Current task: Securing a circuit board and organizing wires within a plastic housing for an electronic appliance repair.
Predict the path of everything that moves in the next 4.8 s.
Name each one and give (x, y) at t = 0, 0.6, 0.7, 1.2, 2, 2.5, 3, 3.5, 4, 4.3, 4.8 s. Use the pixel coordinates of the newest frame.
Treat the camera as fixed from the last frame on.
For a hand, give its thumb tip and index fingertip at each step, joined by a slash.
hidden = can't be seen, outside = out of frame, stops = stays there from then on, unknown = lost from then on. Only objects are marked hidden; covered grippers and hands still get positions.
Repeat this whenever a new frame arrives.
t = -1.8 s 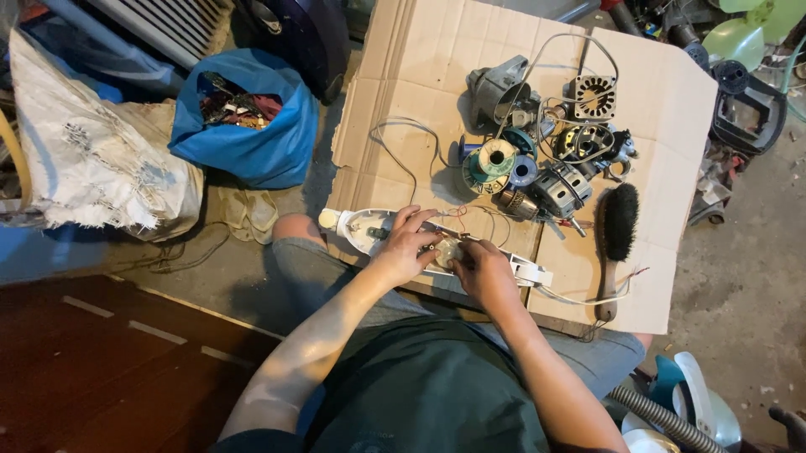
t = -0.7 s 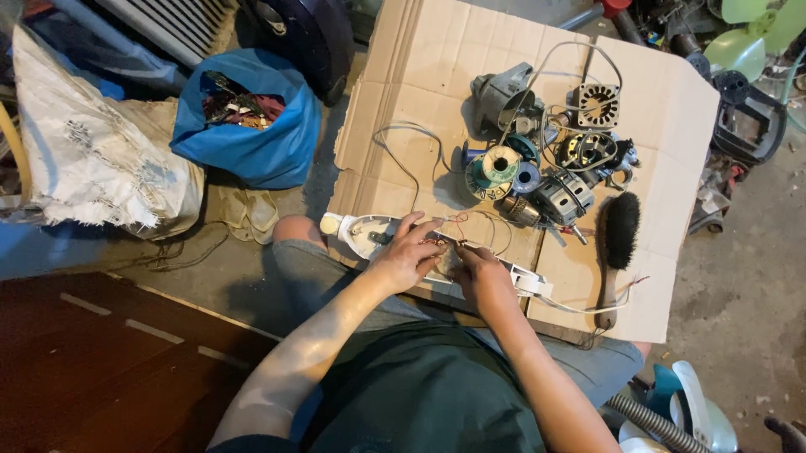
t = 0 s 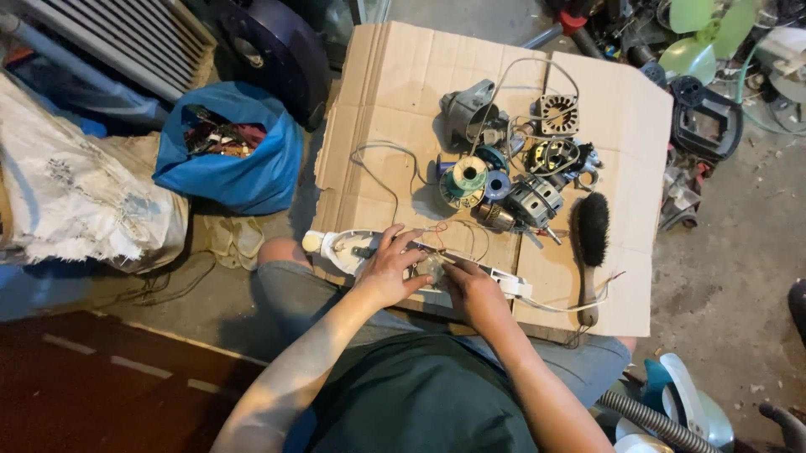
thin screwdriver: hidden hidden hidden hidden hidden hidden hidden hidden (540, 243) (522, 242) (552, 255)
right hand: (449, 283)/(441, 267) (447, 278)/(446, 268) (446, 278)/(445, 269) (448, 278)/(443, 272) (453, 283)/(445, 277) (452, 282)/(443, 274) (452, 281)/(442, 269) (558, 246)/(564, 238) (535, 256)/(538, 236) (538, 258)/(537, 252) (557, 270)/(553, 260)

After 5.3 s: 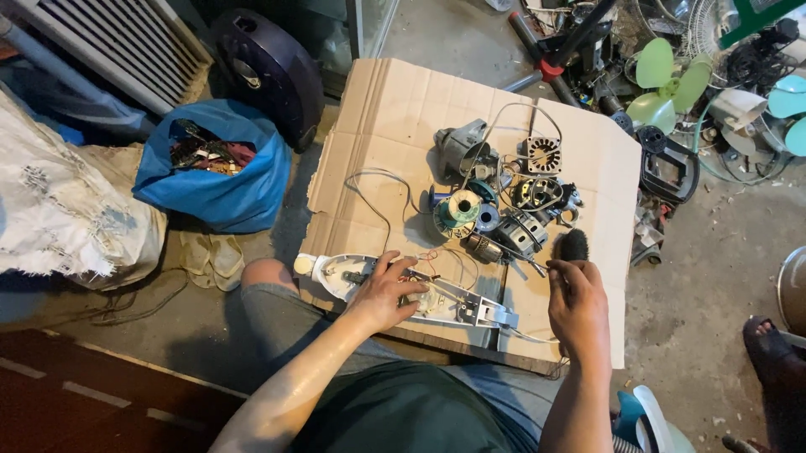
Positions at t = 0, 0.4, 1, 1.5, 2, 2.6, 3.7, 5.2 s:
thin screwdriver: (542, 267) (537, 266) (537, 260) (540, 258) (537, 268) (505, 318) (500, 315) (472, 311)
right hand: (555, 271)/(549, 264) (549, 271)/(544, 263) (551, 268)/(544, 259) (554, 264)/(549, 254) (559, 276)/(552, 267) (523, 327)/(517, 316) (518, 323)/(511, 312) (490, 315)/(491, 311)

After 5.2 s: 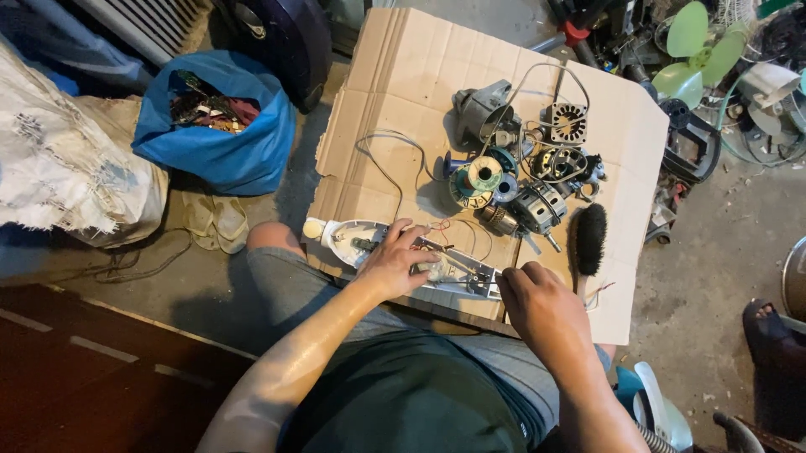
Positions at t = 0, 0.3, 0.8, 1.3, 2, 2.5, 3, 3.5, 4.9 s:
thin screwdriver: (486, 282) (489, 283) (493, 283) (495, 284) (498, 284) (489, 278) (477, 290) (458, 282) (456, 277)
left hand: (426, 273)/(431, 261) (425, 274)/(431, 261) (426, 273)/(431, 261) (429, 278)/(431, 262) (439, 278)/(434, 260) (426, 302)/(437, 262) (408, 287)/(434, 262) (412, 290)/(429, 267) (415, 292)/(429, 268)
right hand: (505, 287)/(506, 283) (506, 287)/(512, 287) (514, 286)/(518, 290) (516, 286)/(521, 285) (520, 291)/(521, 287) (508, 304)/(487, 284) (468, 299)/(502, 306) (453, 291)/(455, 283) (457, 297)/(459, 275)

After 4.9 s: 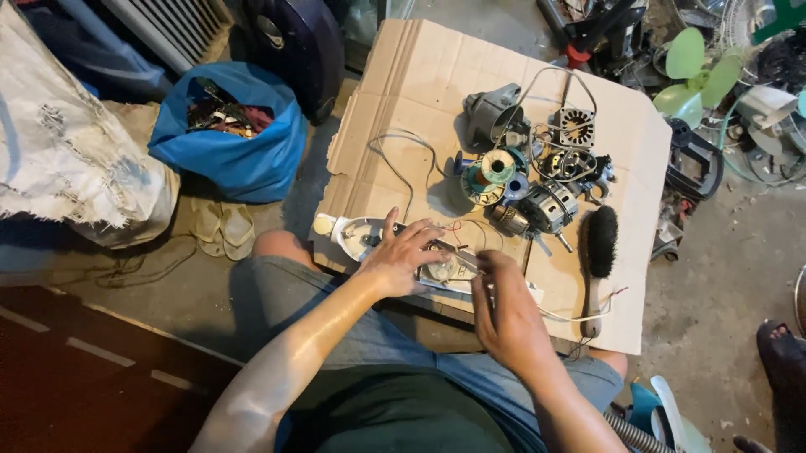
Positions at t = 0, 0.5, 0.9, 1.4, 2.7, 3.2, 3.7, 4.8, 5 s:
thin screwdriver: (471, 258) (471, 259) (467, 262) (455, 276) (469, 285) (494, 282) (483, 278) (472, 264) (473, 272)
right hand: (472, 278)/(475, 256) (472, 271)/(477, 249) (472, 274)/(469, 263) (467, 291)/(453, 284) (490, 312)/(501, 313) (493, 280)/(517, 303) (469, 314)/(487, 303) (494, 273)/(495, 297) (511, 281)/(495, 300)

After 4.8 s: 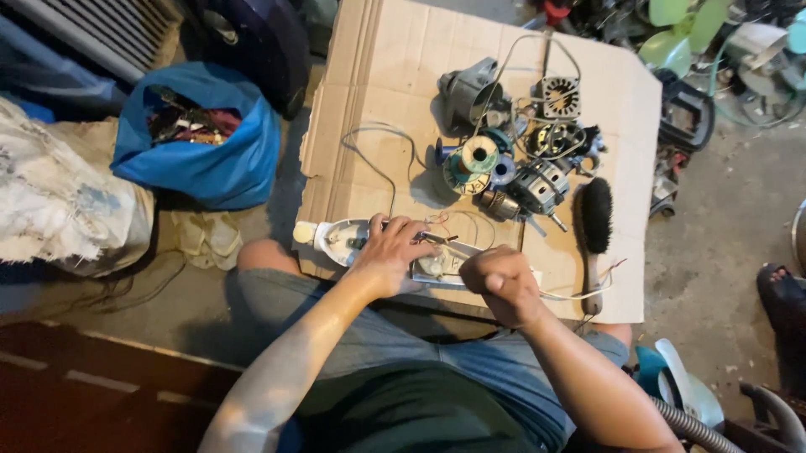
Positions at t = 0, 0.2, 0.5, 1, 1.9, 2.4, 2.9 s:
thin screwdriver: (461, 272) (464, 276) (457, 285) (434, 287) (492, 281) (522, 277) (573, 238)
left hand: (427, 283)/(428, 256) (422, 286)/(429, 258) (422, 286)/(430, 259) (419, 285)/(429, 257) (425, 287)/(431, 258) (444, 284)/(430, 249) (434, 256)/(444, 239)
right hand: (485, 282)/(489, 303) (504, 283)/(490, 302) (488, 286)/(475, 308) (460, 285)/(452, 268) (430, 318)/(421, 307) (522, 281)/(514, 274) (530, 274)/(534, 249)

